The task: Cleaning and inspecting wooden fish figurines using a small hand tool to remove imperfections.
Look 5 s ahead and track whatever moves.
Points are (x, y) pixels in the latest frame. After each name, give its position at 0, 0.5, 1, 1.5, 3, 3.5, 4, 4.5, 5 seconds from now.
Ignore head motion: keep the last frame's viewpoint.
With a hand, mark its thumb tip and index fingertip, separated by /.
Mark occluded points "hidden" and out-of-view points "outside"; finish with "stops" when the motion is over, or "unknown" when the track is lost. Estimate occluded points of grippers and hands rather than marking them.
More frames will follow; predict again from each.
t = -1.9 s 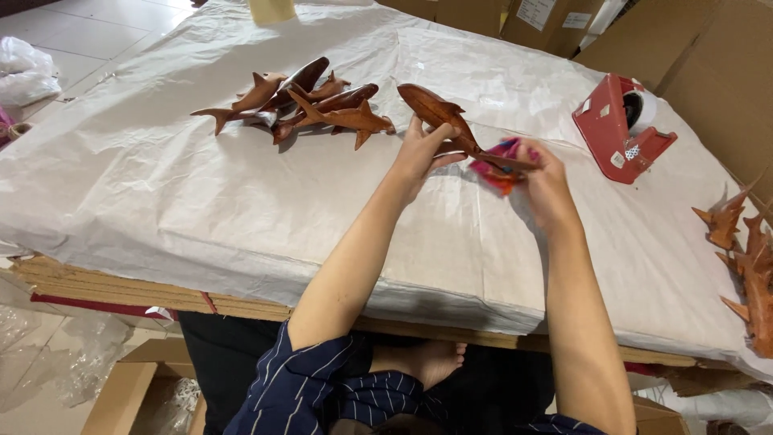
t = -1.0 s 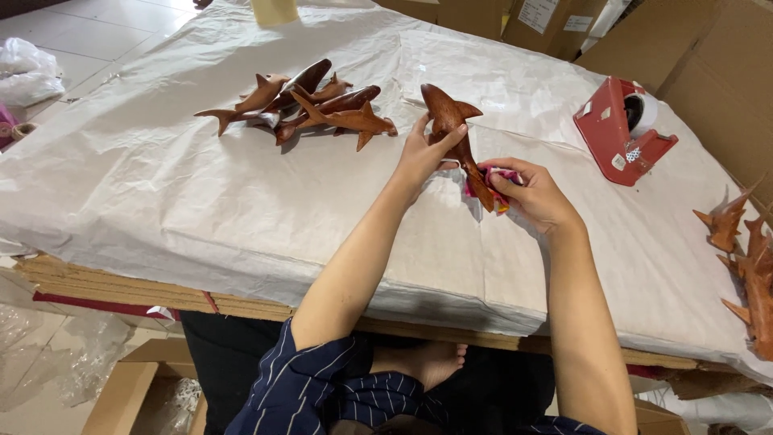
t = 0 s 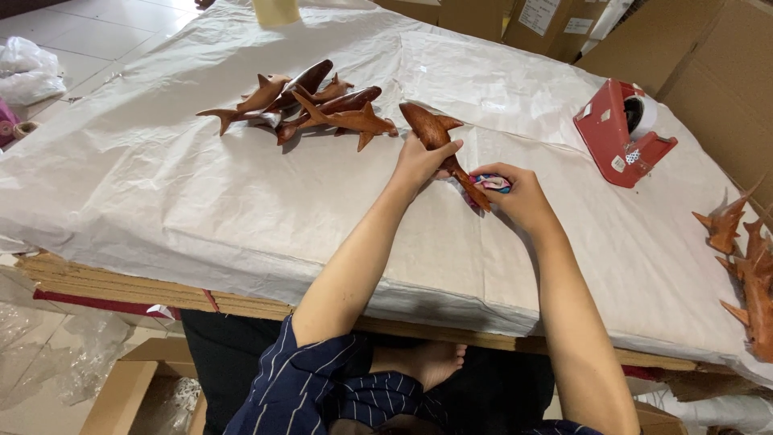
dark brown wooden shark figurine: (437, 141) (434, 123) (443, 133) (466, 171) (487, 180) (483, 181) (461, 128) (336, 134) (331, 143)
pink multicolored cloth: (489, 186) (497, 170) (518, 152) (522, 140) (527, 169) (518, 178) (490, 172) (496, 171) (508, 174)
left hand: (463, 142)/(433, 131) (455, 121)/(409, 110) (461, 126)/(451, 123) (483, 169)/(479, 162) (494, 192)/(486, 154) (491, 197)/(496, 154) (456, 158)/(459, 109) (360, 160)/(378, 130) (319, 154)/(343, 127)
right hand: (471, 193)/(469, 175) (474, 169)/(481, 158) (516, 148)/(522, 132) (517, 152)/(524, 129) (532, 143)/(523, 154) (534, 151)/(521, 164) (504, 165)/(496, 169) (507, 161)/(503, 167) (517, 161)/(516, 161)

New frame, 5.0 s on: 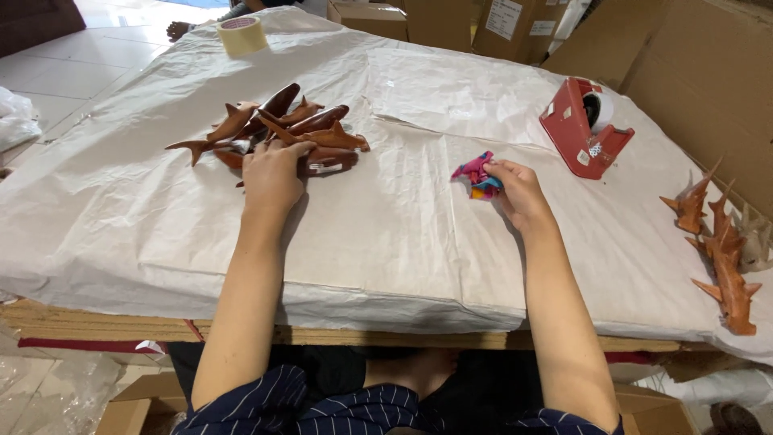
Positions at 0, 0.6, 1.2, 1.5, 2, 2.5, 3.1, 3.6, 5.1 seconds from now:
dark brown wooden shark figurine: (304, 162) (285, 177) stops
pink multicolored cloth: (478, 176) (496, 175) (497, 177) (496, 177) (500, 177) (508, 182) hidden hidden hidden
light brown wooden hammerhead shark figurine: (729, 279) (729, 279) (729, 279) (729, 279) (729, 279) (729, 279) (729, 279) (740, 269) (568, 186)
left hand: (293, 174)/(314, 145) (347, 170)/(357, 147) (377, 184)/(379, 176) (425, 192)/(429, 181) (457, 192)/(452, 176) stops
right hand: (485, 163)/(485, 163) (504, 159)/(504, 151) (510, 153)/(504, 155) (508, 155)/(501, 156) (512, 154)/(506, 155) (519, 156)/(514, 169) (654, 211)/(710, 203) (706, 269)/(742, 275) (566, 193)/(581, 187)

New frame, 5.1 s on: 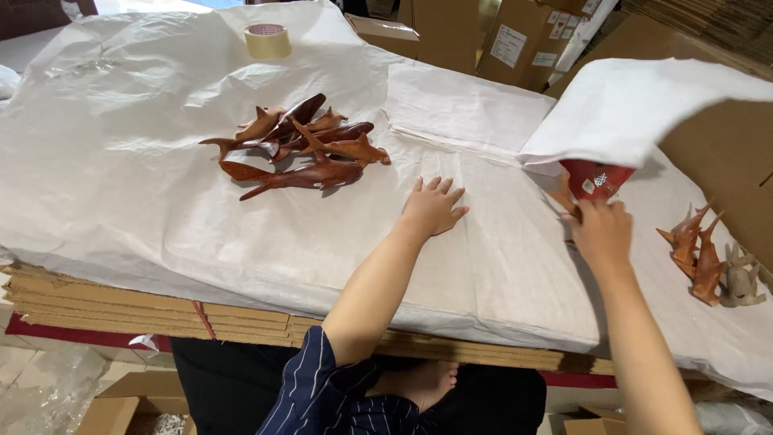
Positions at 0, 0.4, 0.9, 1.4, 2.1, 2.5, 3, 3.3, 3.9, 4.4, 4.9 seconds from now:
pink multicolored cloth: hidden hidden hidden (516, 195) (517, 180) (530, 166) (485, 146) (497, 148) (522, 167) (506, 196) (512, 190)
light brown wooden hammerhead shark figurine: (575, 209) (505, 180) (465, 182) (480, 188) (486, 190) (480, 171) (470, 167) (478, 174) (486, 164) (489, 184) (485, 169)
left hand: (466, 207)/(462, 189) (471, 199)/(465, 176) (455, 163)/(447, 160) (449, 160)/(441, 160) (470, 179)/(464, 179) (467, 185)/(458, 163) (467, 175)/(458, 163) (472, 179)/(464, 167) (474, 179)/(467, 162) (475, 195)/(469, 178) (471, 188)/(469, 161)
right hand: (568, 216)/(582, 212) (493, 186)/(504, 176) (457, 192)/(465, 173) (495, 184)/(499, 178) (484, 192)/(492, 172) (519, 180)/(537, 151) (479, 176)/(477, 149) (500, 170)/(504, 148) (537, 162)/(525, 163) (518, 165)/(505, 179) (526, 165)/(512, 188)

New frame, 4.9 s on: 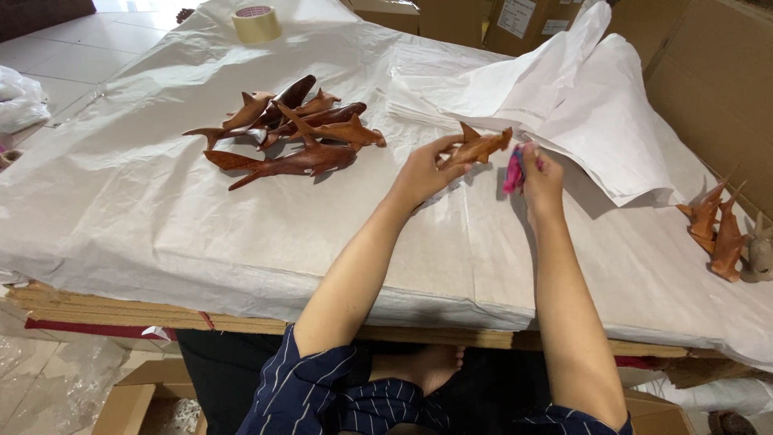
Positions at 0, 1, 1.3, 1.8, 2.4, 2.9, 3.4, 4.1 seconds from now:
pink multicolored cloth: (516, 169) (506, 159) (518, 159) (535, 144) (510, 164) stops
light brown wooden hammerhead shark figurine: (476, 149) (481, 158) (481, 166) (468, 154) (475, 163) (476, 165) stops
left hand: (471, 169)/(469, 140) (467, 175)/(475, 131) (464, 180)/(477, 132) (452, 172)/(457, 120) (463, 178)/(470, 149) (462, 182)/(469, 155) (472, 183)/(476, 157) (470, 182)/(475, 160)
right hand: (530, 142)/(516, 167) (520, 147)/(517, 144) (513, 147)/(515, 148) (556, 136)/(541, 147) (506, 146)/(506, 156) (514, 141)/(503, 158) (506, 147)/(510, 129) (512, 137)/(509, 139)

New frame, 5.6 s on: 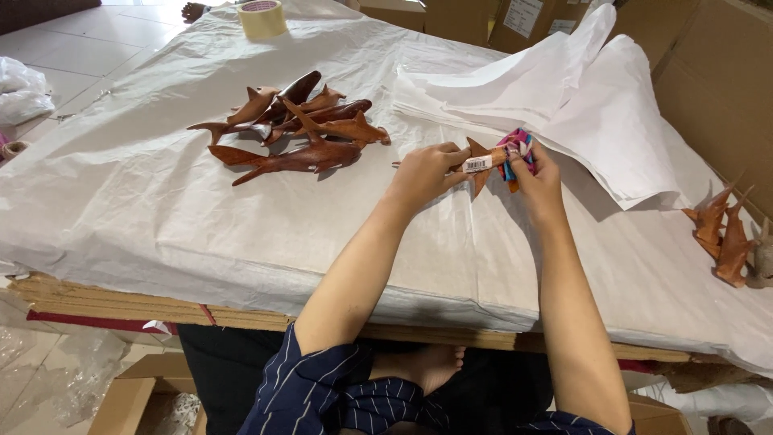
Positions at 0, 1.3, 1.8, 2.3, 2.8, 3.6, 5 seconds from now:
pink multicolored cloth: (516, 156) (526, 166) (578, 166) (543, 123) (505, 77) hidden (478, 54)
light brown wooden hammerhead shark figurine: (479, 162) (483, 165) (469, 172) (471, 180) (474, 187) (470, 186) (468, 191)
white paper sheets: (605, 118) (605, 118) (599, 114) (596, 97) (548, 87) (524, 76) (486, 46)
left hand: (466, 179)/(472, 155) (472, 183)/(476, 157) (457, 185)/(460, 165) (459, 189)/(459, 174) (461, 200)/(460, 179) stops
right hand: (513, 154)/(512, 153) (540, 145)/(524, 158) (582, 154)/(587, 159) (566, 111)/(572, 104) (483, 110)/(508, 74) (508, 82)/(513, 66) (458, 56)/(466, 46)

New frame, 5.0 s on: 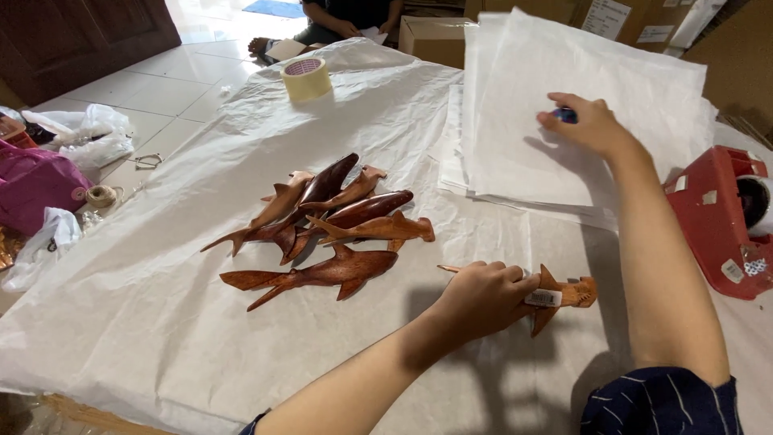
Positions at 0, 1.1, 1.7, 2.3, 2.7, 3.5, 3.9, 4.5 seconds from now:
pink multicolored cloth: (564, 115) (588, 221) (570, 261) (540, 276) (525, 266) (567, 287) (578, 279) (561, 292)
light brown wooden hammerhead shark figurine: (545, 296) (530, 263) (523, 255) (519, 283) (503, 280) (533, 288) (542, 254) (539, 264)
white paper sheets: (577, 115) (585, 185) stops
left hand: (530, 303)/(533, 282) (514, 278)/(519, 246) (504, 267)/(511, 233) (500, 292)/(500, 269) (495, 291)/(495, 267) (509, 279)/(486, 212) (549, 315)/(522, 275) (531, 305)/(527, 254)
right hand: (537, 120)/(547, 101) (591, 218)/(568, 195) (580, 261)/(567, 238) (541, 276)/(540, 260) (513, 276)/(530, 241) (544, 278)/(554, 272) (567, 259)/(576, 256) (560, 258)/(552, 265)

